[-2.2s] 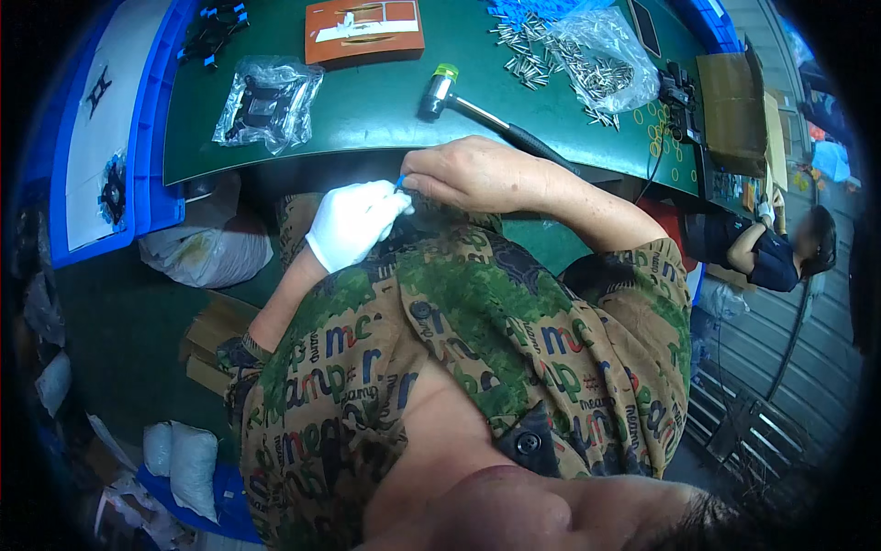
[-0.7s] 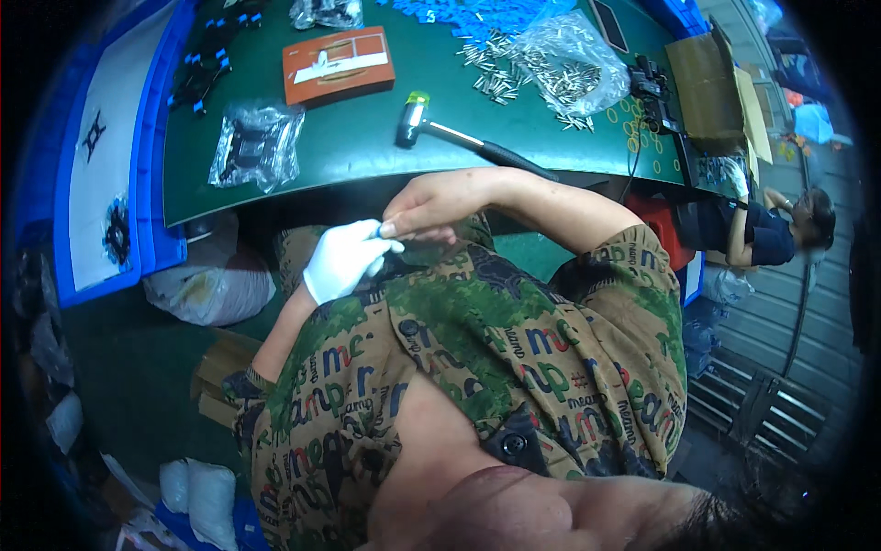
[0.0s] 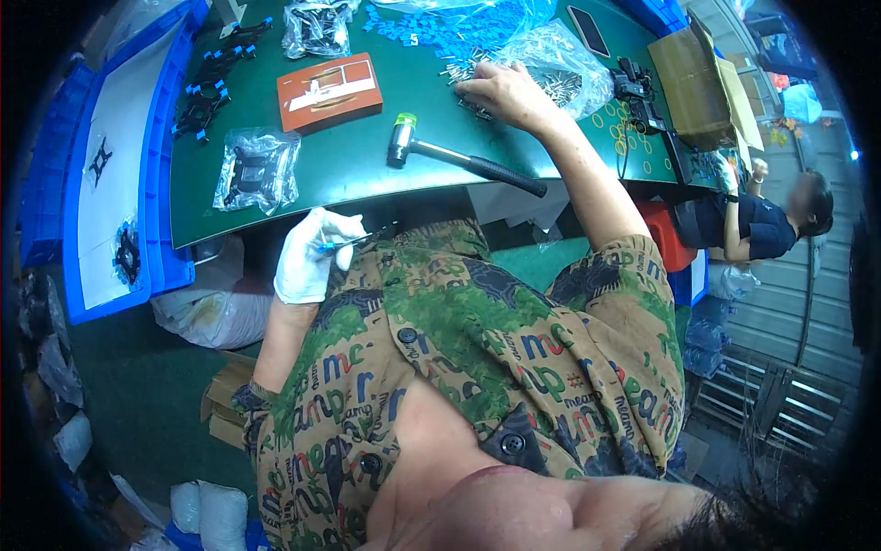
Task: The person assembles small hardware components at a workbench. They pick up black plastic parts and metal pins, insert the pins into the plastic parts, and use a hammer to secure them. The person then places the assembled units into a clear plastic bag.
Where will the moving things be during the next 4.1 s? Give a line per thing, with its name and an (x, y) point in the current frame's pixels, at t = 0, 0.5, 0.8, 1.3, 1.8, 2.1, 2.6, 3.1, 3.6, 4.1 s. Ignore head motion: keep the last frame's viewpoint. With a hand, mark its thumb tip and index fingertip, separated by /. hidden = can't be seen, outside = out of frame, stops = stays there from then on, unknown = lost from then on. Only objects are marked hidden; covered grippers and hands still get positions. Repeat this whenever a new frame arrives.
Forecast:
black X-shaped plastic bracket: (352, 241) (377, 229) (379, 247) (380, 262) (383, 235) (386, 233) (384, 241) (384, 253) (386, 256) (377, 253)
small blue plastic cap: (324, 249) (363, 259) (352, 263) hidden hidden hidden hidden hidden hidden hidden
small metal pin: hidden hidden hidden (387, 238) (387, 222) (381, 218) (370, 206) (368, 225) stops
left hand: (309, 211)/(349, 221) (365, 233)/(375, 203) (367, 233)/(391, 210) (388, 287)/(399, 260) (375, 233)/(372, 228) (379, 229)/(380, 220) (372, 230)/(382, 220) (369, 236)/(384, 236) (369, 241)/(378, 245) (370, 233)/(380, 237)
right hand: (471, 99)/(462, 89) (470, 90)/(470, 84) (422, 173)/(416, 167) (405, 245)/(397, 238) (409, 234)/(402, 225) (395, 228)/(389, 215) (381, 216)/(369, 201) (388, 220)/(365, 209) (389, 225)/(367, 215) (453, 47)/(451, 43)

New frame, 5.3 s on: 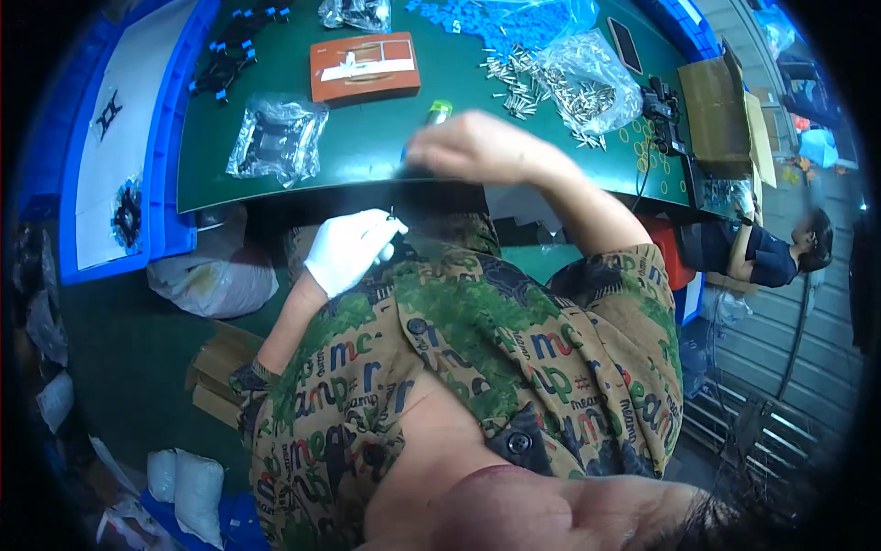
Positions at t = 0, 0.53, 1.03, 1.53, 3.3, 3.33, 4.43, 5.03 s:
black X-shaped plastic bracket: (396, 248) (407, 254) (410, 263) (406, 265) (398, 211) (397, 211) (396, 248) (386, 248)
small blue plastic cap: hidden hidden hidden hidden (393, 245) (392, 243) hidden (372, 277)
small blue plastic cap: (405, 154) (401, 222) (403, 230) (399, 231) hidden hidden hidden hidden
small metal pin: hidden hidden hidden hidden (385, 170) (384, 170) (385, 215) (382, 204)
left hand: (391, 228)/(397, 235) (398, 236)/(397, 244) (401, 247)/(400, 254) (398, 240)/(405, 251) (385, 190)/(385, 186) (385, 190)/(383, 186) (386, 226)/(395, 234) (384, 219)/(385, 223)
right hand: (419, 141)/(425, 139) (408, 227)/(421, 223) (407, 238)/(423, 234) (401, 238)/(427, 245) (396, 177)/(391, 173) (396, 179)/(390, 173) (394, 215)/(386, 202) (479, 63)/(478, 55)

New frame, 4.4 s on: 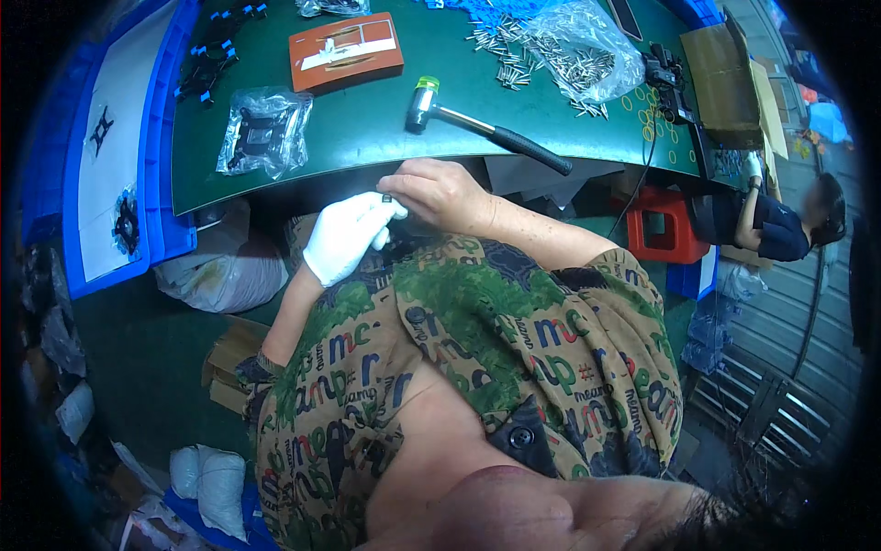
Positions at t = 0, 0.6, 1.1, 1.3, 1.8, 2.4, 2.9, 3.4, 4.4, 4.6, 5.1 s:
left hand: (388, 208)/(398, 216) (385, 202)/(387, 205) (380, 212)/(386, 210) (379, 222)/(389, 211) (378, 227)/(388, 213) (380, 225)/(388, 212) (382, 220)/(392, 210) (387, 209)/(388, 212) (400, 220)/(398, 223) stops
right hand: (395, 196)/(386, 183) (473, 35)/(471, 27) (451, 24)/(439, 20) (447, 25)/(429, 20) (436, 38)/(426, 32) (431, 44)/(420, 37) (422, 36)/(422, 28) (432, 31)/(431, 23) (416, 191)/(423, 182) (412, 206)/(423, 199) (412, 206)/(422, 199)

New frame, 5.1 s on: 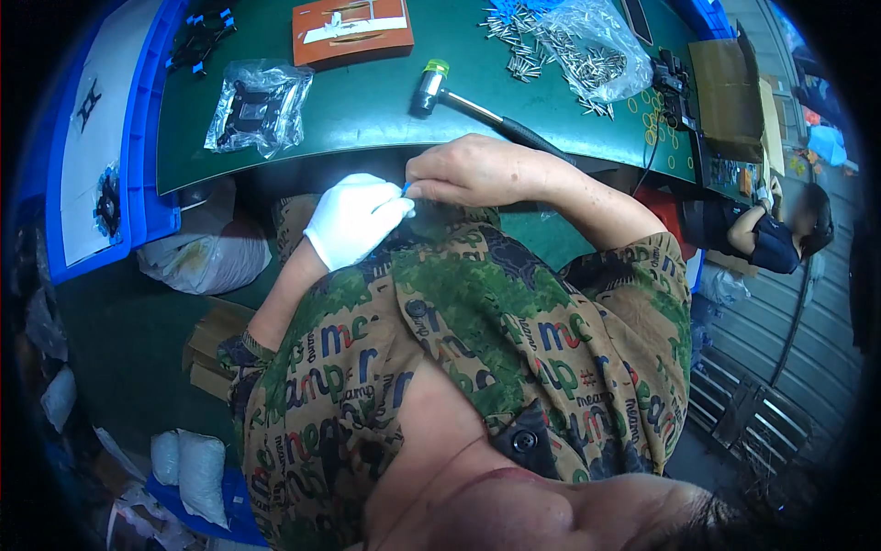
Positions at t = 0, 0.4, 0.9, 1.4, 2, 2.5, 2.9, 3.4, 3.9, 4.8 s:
black X-shaped plastic bracket: (409, 225) (408, 223) (410, 227) (365, 216) (388, 178) (400, 177) (398, 183) (399, 200) (399, 209) (388, 211)
small blue plastic cap: hidden hidden hidden hidden (424, 165) (431, 168) (430, 183) (429, 202) (427, 213) (419, 215)
small blue plastic cap: (407, 187) (407, 185) (405, 198) (399, 204) (393, 212) (392, 213) (389, 217) (382, 236) (379, 244) (370, 243)
small metal pin: hidden hidden hidden hidden hidden (391, 140) (369, 148) (379, 166) stops
left hand: (403, 209)/(397, 210) (403, 205)/(397, 205) (405, 211)/(399, 208) (349, 190)/(366, 194) (370, 168)/(381, 148) (384, 161)/(386, 152) (383, 162)/(384, 158) (380, 179)/(395, 176) (381, 182)/(393, 184) (381, 188)/(391, 192)
right hand: (414, 195)/(424, 188) (415, 193)/(425, 184) (410, 208)/(423, 199) (443, 91)/(445, 81) (486, 41)/(483, 35) (406, 138)/(402, 139) (383, 155)/(378, 144) (399, 163)/(369, 149) (394, 167)/(381, 154) outside

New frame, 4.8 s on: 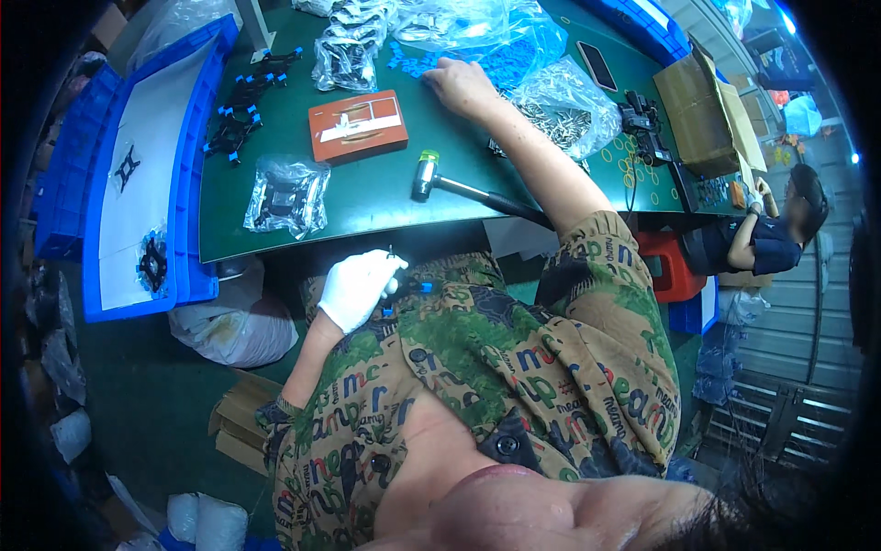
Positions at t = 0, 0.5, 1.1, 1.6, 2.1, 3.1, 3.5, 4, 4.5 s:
black X-shaped plastic bracket: (401, 285) (405, 284) (409, 292) (414, 292) (418, 299) (349, 233) (343, 115) stops
hammer with green tip and black grip: (480, 194) (480, 194) (480, 194) (480, 194) (480, 194) (480, 194) (475, 194) (477, 167) (418, 112)
small blue plastic cap: (427, 287) (431, 287) (435, 296) (435, 302) hidden hidden hidden hidden hidden
small blue plastic cap: hidden hidden (407, 229) (409, 261) (410, 272) hidden hidden hidden hidden
left hand: (393, 265)/(402, 269) (397, 270)/(407, 267) (405, 270)/(409, 277) (411, 274)/(406, 286) (413, 286)/(411, 293) (340, 241)/(348, 222) (328, 108)/(330, 103) (337, 112)/(319, 119) (336, 115)/(323, 118)
right hand: (435, 84)/(426, 81) (424, 101)/(445, 99) (417, 227)/(422, 217) (417, 266)/(429, 257) (418, 277)/(432, 268) (428, 203)/(437, 192) (448, 195)/(450, 179) (450, 162)/(451, 148) (396, 102)/(391, 78)

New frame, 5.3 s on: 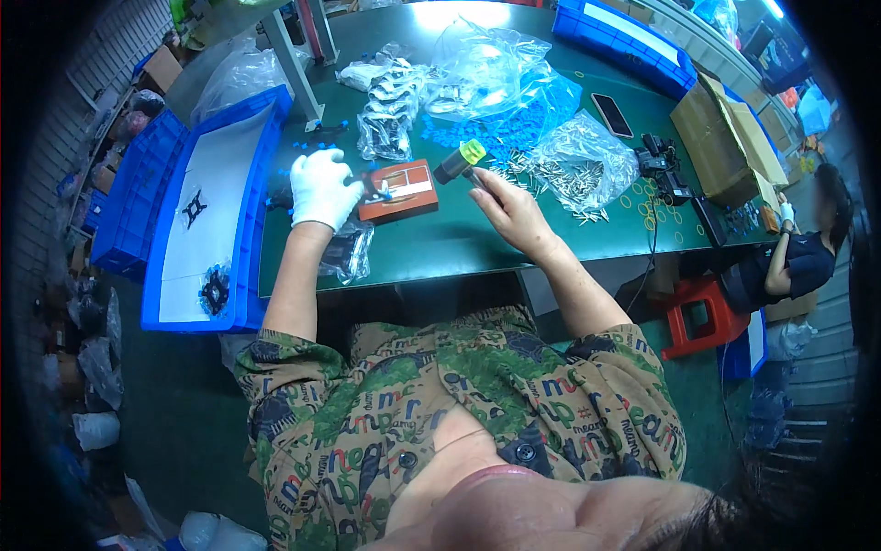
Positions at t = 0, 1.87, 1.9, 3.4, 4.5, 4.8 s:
black X-shaped plastic bracket: (358, 187) (254, 217) (251, 219) (279, 242) stops
hammer with green tip and black grip: (496, 193) (504, 224) (504, 229) (503, 240) (509, 234) (509, 234)
clear plastic bag of black brackets: (341, 251) (341, 251) (341, 251) (339, 252) (358, 243) (360, 244)
left hand: (360, 181)/(349, 169) (264, 219)/(250, 210) (260, 222)/(246, 215) (361, 287)/(349, 272) (389, 275)/(384, 266) (400, 283)/(398, 276)
right hand: (473, 193)/(474, 169) (487, 226)/(488, 214) (487, 227)/(488, 216) (471, 238)/(468, 221) (391, 239)/(414, 236) (389, 238)/(409, 232)

